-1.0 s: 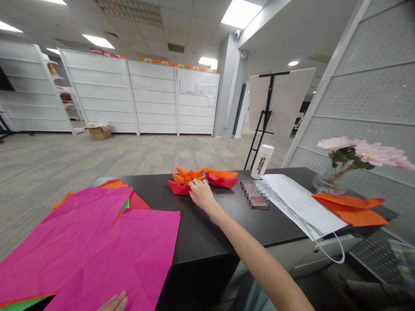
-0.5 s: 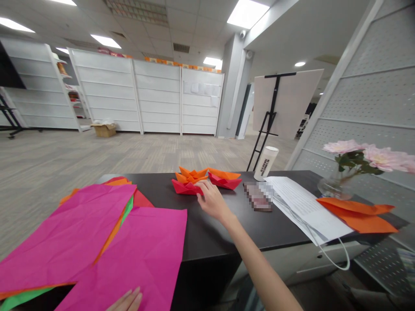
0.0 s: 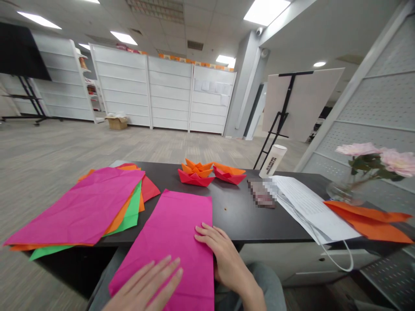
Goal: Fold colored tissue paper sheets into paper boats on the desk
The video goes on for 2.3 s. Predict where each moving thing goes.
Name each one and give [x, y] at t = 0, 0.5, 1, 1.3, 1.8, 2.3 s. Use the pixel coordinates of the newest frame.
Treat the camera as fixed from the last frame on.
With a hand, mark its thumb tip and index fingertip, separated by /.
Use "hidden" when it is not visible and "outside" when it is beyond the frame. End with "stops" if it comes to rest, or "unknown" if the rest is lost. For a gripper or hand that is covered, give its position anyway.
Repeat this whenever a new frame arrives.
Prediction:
magenta tissue paper sheet: [174, 249] [187, 245] [189, 243] [190, 224] [189, 215] [193, 216]
right hand: [212, 260]/[194, 239] [220, 245]/[207, 240] [215, 249]/[208, 236] [219, 235]/[212, 241] [216, 215]/[217, 221] [214, 219]/[208, 216]

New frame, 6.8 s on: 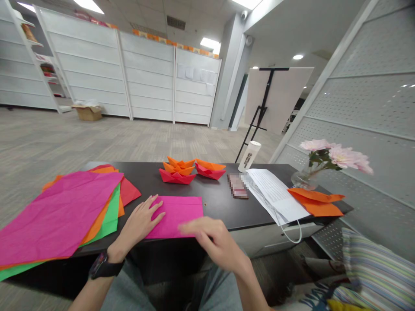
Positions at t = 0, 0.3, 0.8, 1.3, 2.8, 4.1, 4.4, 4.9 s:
magenta tissue paper sheet: [176, 216] [177, 215] [172, 230] [170, 210] [176, 209] [177, 208] [177, 214] [171, 222]
left hand: [161, 214]/[163, 204] [162, 215]/[164, 205] [152, 242]/[165, 227] [159, 215]/[160, 218] [153, 239]/[163, 228] [159, 222]/[162, 204] [160, 224]/[167, 219] [152, 232]/[169, 231]
right hand: [190, 230]/[183, 225] [185, 222]/[182, 213] [197, 222]/[182, 217] [185, 217]/[184, 217] [193, 227]/[188, 217] [193, 230]/[192, 215] [197, 226]/[201, 207] [197, 229]/[185, 230]

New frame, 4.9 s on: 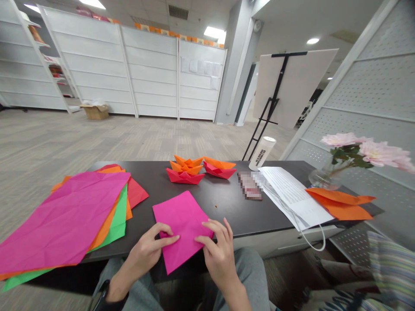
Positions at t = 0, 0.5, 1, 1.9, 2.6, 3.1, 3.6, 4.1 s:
magenta tissue paper sheet: [182, 228] [181, 214] [177, 212] [183, 223] [184, 221] [182, 217] stops
left hand: [161, 239]/[180, 239] [173, 238]/[182, 230] [175, 236]/[181, 231] [173, 219]/[176, 209] [181, 238]/[186, 223] [182, 236]/[186, 220] [182, 235]/[187, 220] [180, 233]/[179, 218]
right hand: [210, 238]/[197, 238] [196, 241]/[189, 238] [198, 223]/[189, 219] [191, 231]/[185, 232] [191, 232]/[185, 231] [189, 221]/[183, 218] [195, 206]/[189, 205] [193, 229]/[185, 221]

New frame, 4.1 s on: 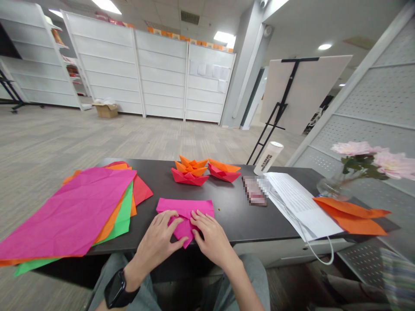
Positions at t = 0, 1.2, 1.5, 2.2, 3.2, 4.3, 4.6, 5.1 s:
magenta tissue paper sheet: [185, 217] [189, 220] [187, 236] [180, 223] [186, 211] [187, 216] [188, 217] [187, 213]
left hand: [182, 233]/[182, 218] [158, 222]/[159, 216] [151, 230]/[163, 234] [160, 222]/[175, 212] [168, 208]/[163, 198] [161, 239]/[166, 220] [158, 225]/[165, 222] [159, 225]/[170, 225]
right hand: [196, 230]/[188, 221] [221, 221]/[219, 216] [218, 231]/[209, 235] [208, 234]/[199, 224] [205, 212]/[203, 207] [206, 236]/[203, 219] [214, 222]/[208, 220] [204, 227]/[194, 220]

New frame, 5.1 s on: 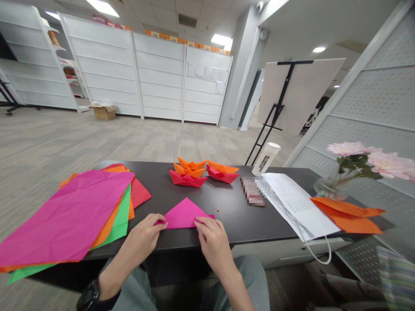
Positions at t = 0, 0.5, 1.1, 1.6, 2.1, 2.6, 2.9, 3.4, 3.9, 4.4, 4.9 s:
magenta tissue paper sheet: [185, 215] [185, 214] [185, 216] [183, 226] [183, 221] [184, 224] [185, 211] [184, 213] [184, 216] stops
left hand: [158, 228]/[169, 228] [163, 219]/[161, 217] [163, 220]/[162, 217] [156, 228]/[163, 229] [156, 224]/[159, 225] [155, 225]/[161, 224] [158, 217]/[164, 213] [158, 218]/[162, 215] [158, 220]/[162, 216] [159, 223]/[161, 218] [160, 224]/[159, 221]
right hand: [202, 229]/[192, 223] [208, 223]/[205, 223] [203, 220]/[202, 216] [209, 226]/[202, 227] [211, 224]/[206, 224] [212, 223]/[210, 222] [212, 218]/[208, 217] [210, 223]/[213, 225] [210, 224]/[211, 206] [209, 223]/[210, 221] [210, 224]/[210, 221]

